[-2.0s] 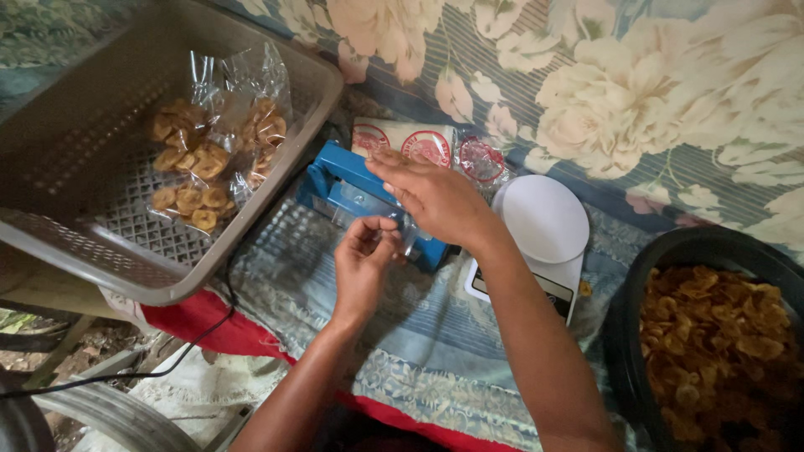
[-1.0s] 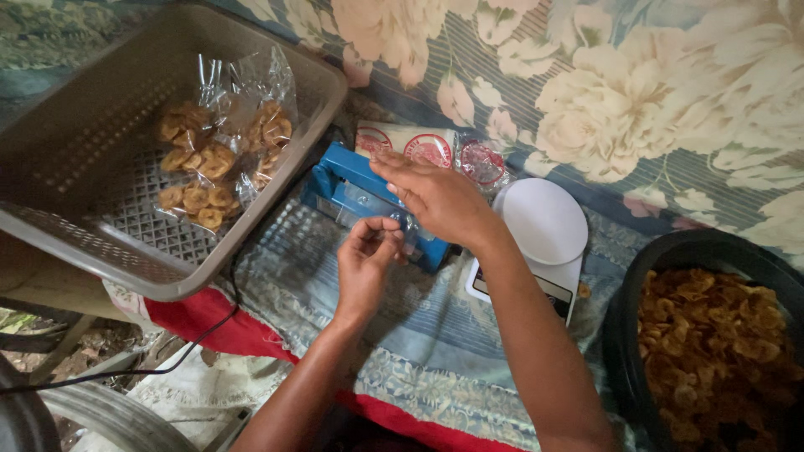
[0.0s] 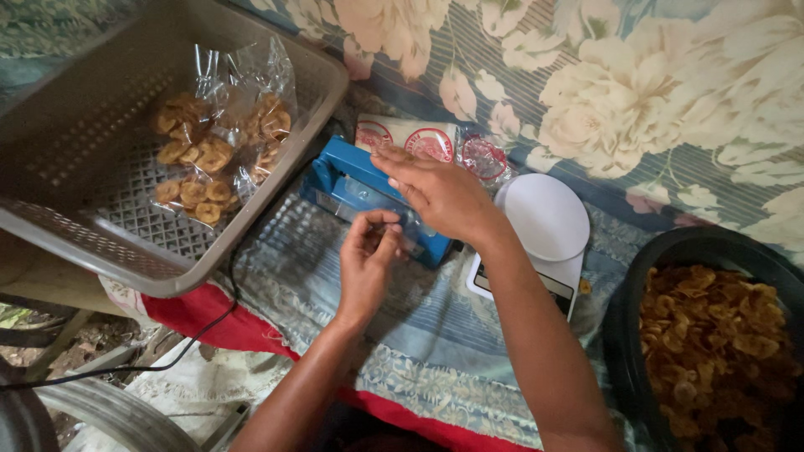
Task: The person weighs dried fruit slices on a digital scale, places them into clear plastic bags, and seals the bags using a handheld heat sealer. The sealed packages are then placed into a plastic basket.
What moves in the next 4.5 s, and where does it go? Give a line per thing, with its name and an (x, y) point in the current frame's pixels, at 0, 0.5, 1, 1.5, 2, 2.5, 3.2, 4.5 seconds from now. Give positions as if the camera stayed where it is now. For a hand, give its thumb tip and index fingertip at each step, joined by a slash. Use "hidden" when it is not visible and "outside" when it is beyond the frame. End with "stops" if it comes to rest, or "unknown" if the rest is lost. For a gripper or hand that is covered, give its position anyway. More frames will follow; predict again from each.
blue heat sealer: (374, 190) (373, 190) (373, 189) (374, 189) (374, 189) (375, 190) (379, 189) (391, 194)
clear bag of dried fruit slices: (389, 206) (389, 205) (388, 206) (389, 206) (389, 205) (389, 206) (396, 204) (407, 176)
left hand: (396, 228)/(396, 220) (388, 223)/(390, 215) (384, 223)/(379, 211) (390, 223)/(382, 213) (391, 224)/(385, 215) (392, 225)/(385, 215) (398, 223)/(388, 212) (401, 227)/(399, 220)
right hand: (397, 187)/(375, 158) (395, 186)/(375, 158) (396, 187)/(373, 158) (393, 185)/(374, 157) (394, 186)/(373, 159) (394, 187)/(374, 159) (397, 176)/(383, 147) (448, 150)/(440, 133)

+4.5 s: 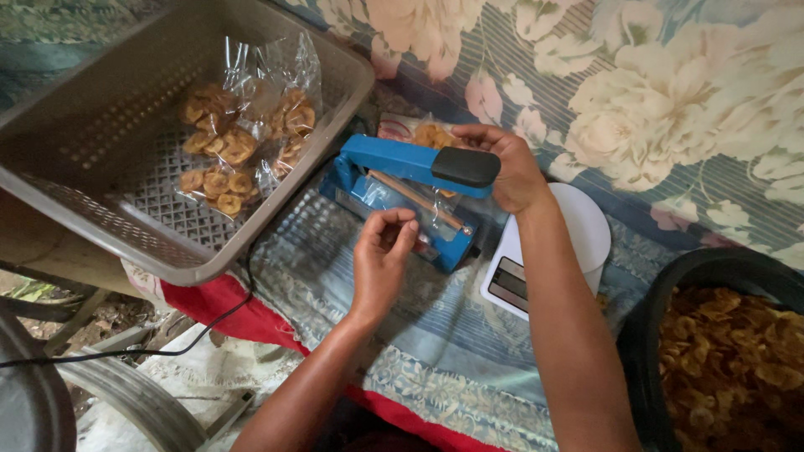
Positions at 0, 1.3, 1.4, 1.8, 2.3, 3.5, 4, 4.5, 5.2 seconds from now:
clear bag of dried fruit slices: (422, 173) (411, 205) stops
right hand: (464, 150)/(458, 132) (410, 179)/(390, 155) (409, 183)/(388, 163) (423, 196)/(398, 175) (423, 196)/(398, 175) stops

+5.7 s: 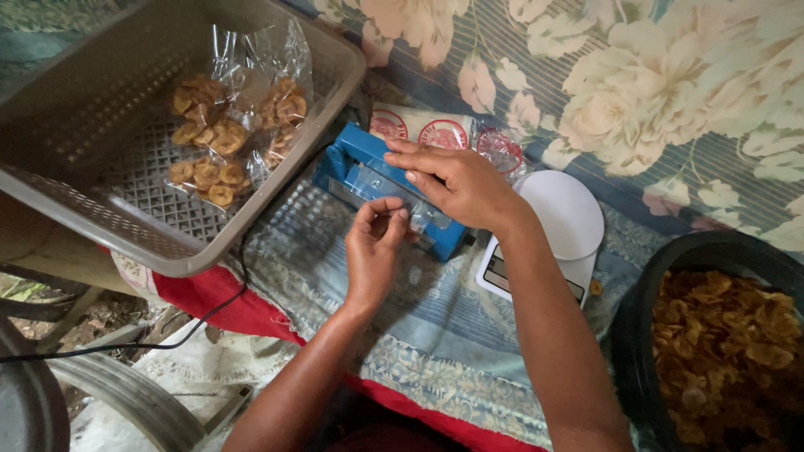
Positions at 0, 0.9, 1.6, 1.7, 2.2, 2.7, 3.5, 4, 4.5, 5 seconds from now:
clear bag of dried fruit slices: (402, 195) (399, 194) (405, 191) (412, 187) (420, 177) (419, 164) (415, 184) (405, 192) stops
right hand: (409, 178)/(388, 158) (410, 179)/(388, 158) (421, 165)/(409, 144) (468, 104)/(448, 98) (454, 153)/(441, 132) (456, 141)/(446, 111) (487, 58)/(478, 42) (393, 153)/(373, 125) (404, 168)/(386, 147) (406, 173)/(387, 155)

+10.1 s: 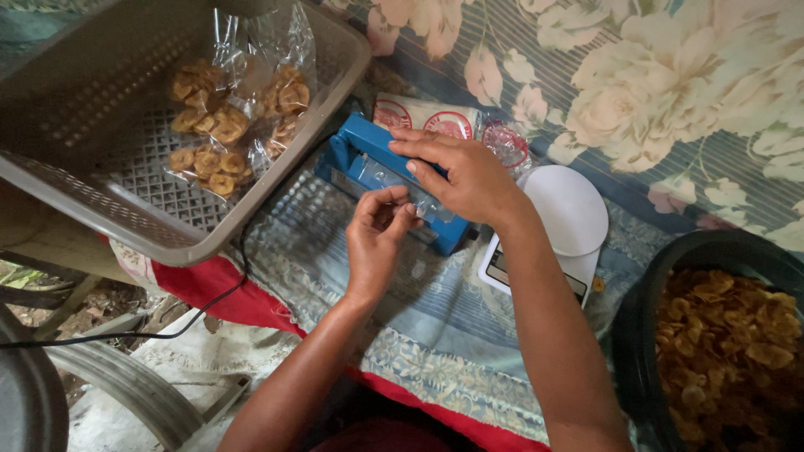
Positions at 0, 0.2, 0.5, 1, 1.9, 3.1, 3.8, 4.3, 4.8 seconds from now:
blue heat sealer: (393, 168) (393, 168) (393, 168) (392, 168) (394, 168) (418, 172) stops
clear bag of dried fruit slices: (404, 182) (405, 182) (404, 182) (403, 181) (406, 181) (581, 229) (576, 227) (580, 223) (659, 194)
left hand: (409, 206)/(405, 193) (409, 205)/(405, 192) (409, 206)/(405, 193) (408, 204)/(405, 192) (410, 204)/(406, 192) (607, 201)/(618, 164) (569, 223)/(568, 207) (576, 220)/(570, 214) (556, 194)/(577, 186)
right hand: (409, 169)/(394, 147) (410, 168)/(395, 146) (410, 168)/(395, 147) (409, 167)/(394, 145) (412, 169)/(398, 146) (581, 215)/(586, 193) (577, 225)/(579, 213) (587, 224)/(582, 214) (694, 184)/(692, 176)

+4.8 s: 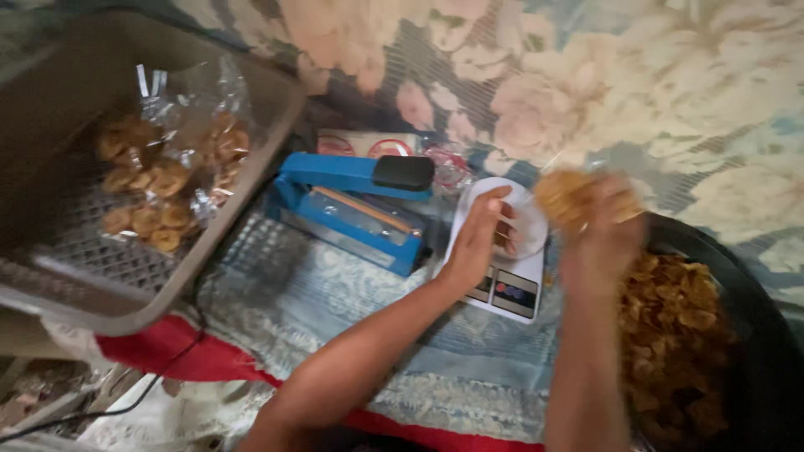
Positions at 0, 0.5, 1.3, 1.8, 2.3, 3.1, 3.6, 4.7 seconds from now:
clear bag of dried fruit slices: (580, 195) (224, 98) (156, 203) stops
left hand: (492, 205)/(510, 196) (504, 212)/(513, 210) (494, 210)/(497, 245) (517, 229)/(512, 262) (508, 224)/(511, 244) (463, 191)/(449, 182) (467, 202)/(463, 201) (485, 229)/(449, 181)
right hand: (605, 184)/(602, 176) (304, 17)/(303, 28) (412, 182)/(406, 164) (419, 188)/(420, 183) (448, 171)/(457, 169) (462, 170)/(460, 160) (480, 182)/(482, 167) (457, 182)/(449, 174)

